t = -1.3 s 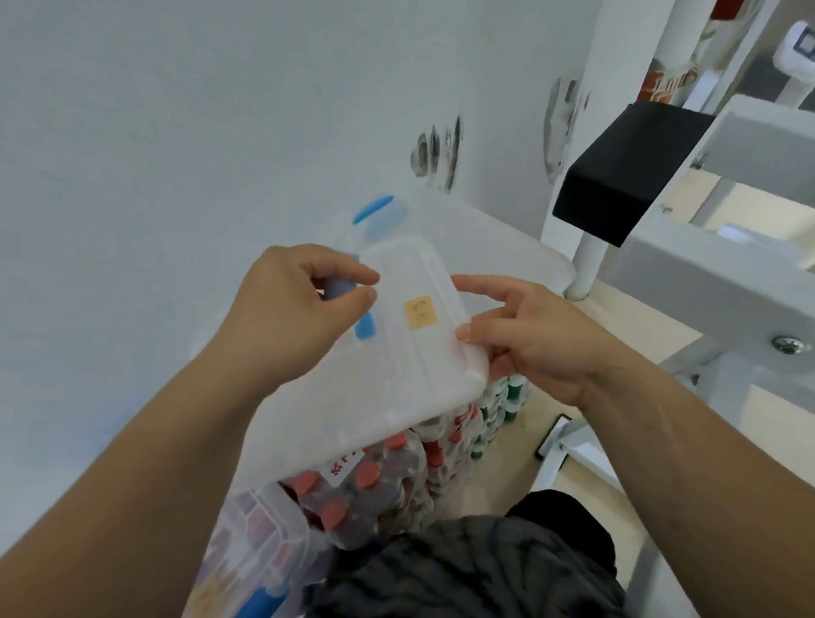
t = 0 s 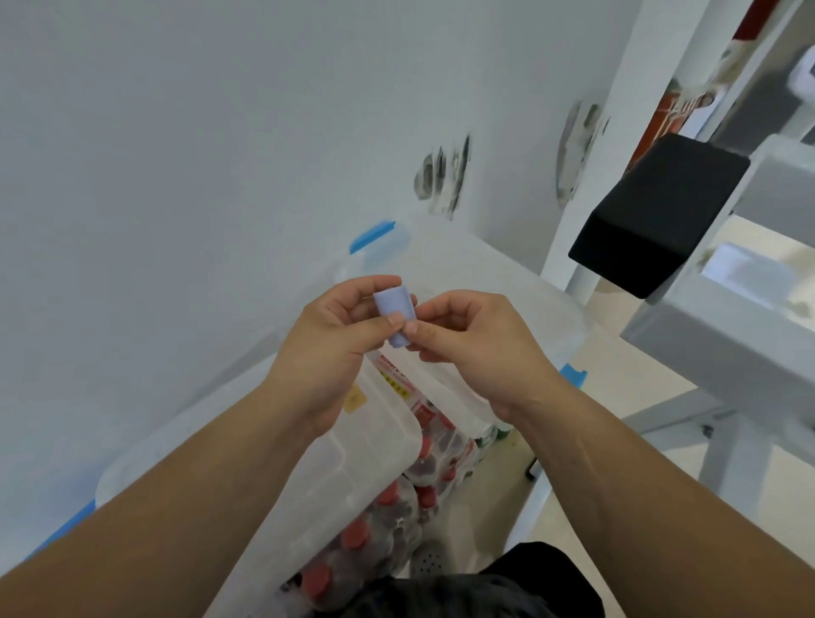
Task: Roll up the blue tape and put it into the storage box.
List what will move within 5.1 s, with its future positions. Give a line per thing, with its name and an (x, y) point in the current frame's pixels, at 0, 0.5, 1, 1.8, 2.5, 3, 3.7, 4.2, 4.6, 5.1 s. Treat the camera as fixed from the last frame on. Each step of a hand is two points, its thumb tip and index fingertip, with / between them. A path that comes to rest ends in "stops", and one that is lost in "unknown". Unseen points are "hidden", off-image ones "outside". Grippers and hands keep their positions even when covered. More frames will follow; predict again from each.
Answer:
small roll of blue tape: (395, 312) (413, 291) (391, 313) (376, 330) hidden hidden hidden hidden hidden hidden
translucent box lid with blue handle: (287, 471) (287, 471) (287, 471) (287, 471) (287, 471) (283, 450) (303, 388) (439, 329) (438, 310) (445, 314)
left hand: (398, 321)/(400, 287) (389, 278)/(393, 265) (395, 344)/(369, 309) (386, 346)/(351, 287) (377, 344)/(340, 271) (233, 484)/(179, 417) (245, 464)/(195, 381) (408, 333)/(406, 266) (414, 306)/(421, 246) (462, 323)/(457, 252)
right hand: (406, 323)/(411, 322) (412, 309)/(428, 302) (393, 314)/(414, 322) (377, 347)/(395, 338) (372, 294)/(381, 289) (315, 416)/(331, 366) (362, 352)/(389, 291) (486, 394)/(546, 323) (502, 365)/(550, 322) (511, 374)/(542, 348)

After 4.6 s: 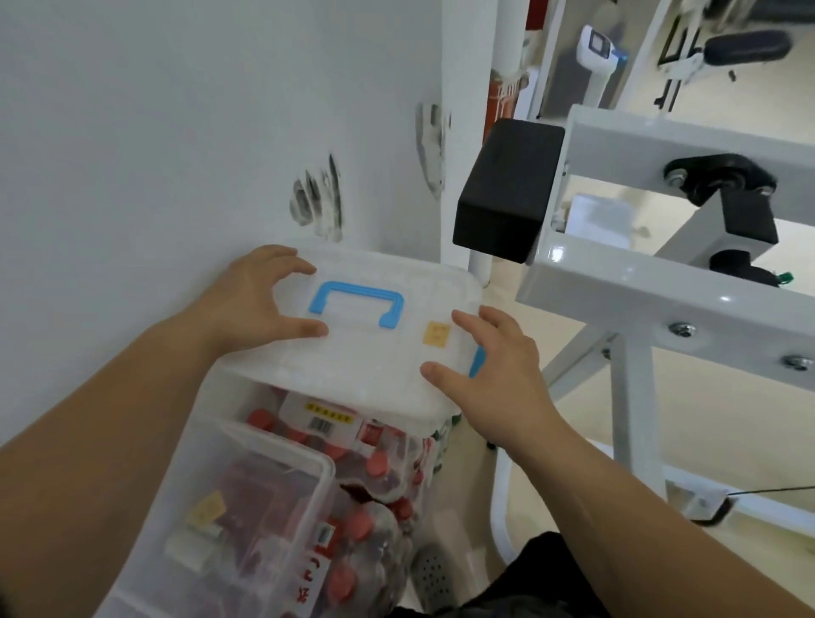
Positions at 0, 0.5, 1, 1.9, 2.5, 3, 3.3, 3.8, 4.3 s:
translucent box lid with blue handle: (353, 329) (360, 330) (350, 354) (357, 339) (360, 341) (361, 339) (359, 337) (372, 347) (374, 348)
left hand: (327, 333)/(316, 272) (377, 334)/(352, 267) (396, 367)/(353, 279) (421, 376)/(391, 280) (430, 377)/(393, 282) (310, 308)/(281, 277) (287, 326)/(247, 293) (307, 339)/(245, 306) (308, 339)/(262, 307)
right hand: (425, 361)/(455, 307) (436, 367)/(455, 333) (439, 386)/(453, 353) (444, 365)/(489, 319) (457, 357)/(478, 323) (353, 336)/(360, 295) (300, 369)/(301, 317) (330, 376)/(323, 329) (323, 378)/(321, 327)

